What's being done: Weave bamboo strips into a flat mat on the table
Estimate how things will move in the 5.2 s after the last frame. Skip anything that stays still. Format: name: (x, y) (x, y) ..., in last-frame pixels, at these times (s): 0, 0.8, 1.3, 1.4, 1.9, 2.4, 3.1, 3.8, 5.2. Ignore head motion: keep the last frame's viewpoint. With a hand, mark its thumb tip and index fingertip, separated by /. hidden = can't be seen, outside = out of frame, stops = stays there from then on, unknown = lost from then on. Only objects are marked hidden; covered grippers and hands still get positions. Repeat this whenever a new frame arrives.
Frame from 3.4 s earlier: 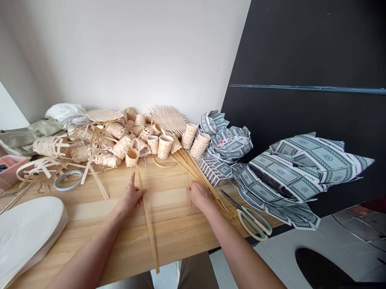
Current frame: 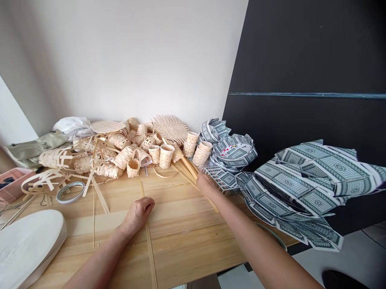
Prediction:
flat golden bamboo strip: (200, 184) (159, 220) (157, 218) (158, 219) (161, 224) (161, 238) stops
flat pale bamboo strip: (200, 184) (162, 218) (160, 216) (161, 217) (166, 215) (167, 229) (172, 236) (179, 221) hidden
left hand: (152, 204)/(155, 209) (155, 202)/(153, 207) (155, 204)/(157, 203) (155, 204)/(158, 203) (158, 206)/(161, 208) (161, 206)/(154, 194) (151, 216)/(156, 204) (155, 220)/(157, 208) unknown
right hand: (197, 172)/(196, 176) (164, 218)/(165, 223) (163, 220)/(164, 221) (163, 220)/(165, 222) (166, 219)/(166, 226) (168, 240)/(164, 236) (167, 238)/(164, 233) (179, 223)/(175, 212) unknown

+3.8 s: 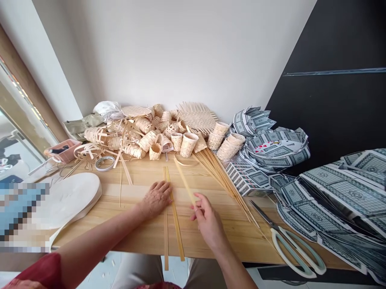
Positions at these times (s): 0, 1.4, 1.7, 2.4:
flat pale bamboo strip: (195, 204) hidden (258, 234) (209, 232)

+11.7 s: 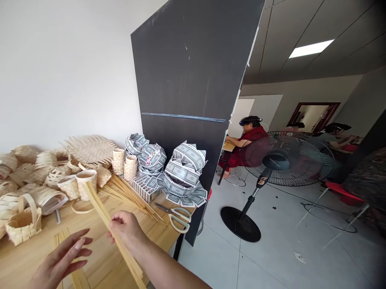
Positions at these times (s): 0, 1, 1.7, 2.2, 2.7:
flat pale bamboo strip: (115, 231) (97, 250) (101, 260) (101, 258) (98, 253)
flat yellow bamboo strip: (117, 231) (102, 238) (128, 241) (140, 223) (138, 220)
right hand: (111, 227)/(108, 224) (102, 241)/(100, 240) (124, 228)/(121, 231) (137, 224)/(134, 221) (113, 239)/(109, 239)

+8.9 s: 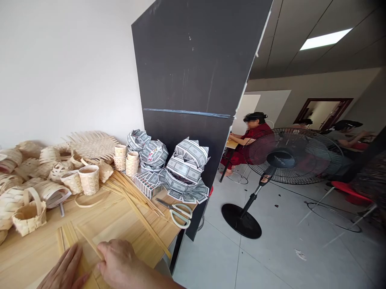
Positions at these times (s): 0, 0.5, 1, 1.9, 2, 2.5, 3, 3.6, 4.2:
flat pale bamboo strip: (104, 258) (105, 258) (109, 272) (103, 271) (103, 271) (100, 274) stops
right hand: (99, 266)/(99, 257) (101, 266)/(101, 256) (99, 267)/(97, 259) (93, 259)/(91, 255) (92, 260)/(90, 255) (94, 261)/(84, 251) (93, 260)/(83, 252) (91, 267)/(81, 256) (89, 274)/(78, 265)

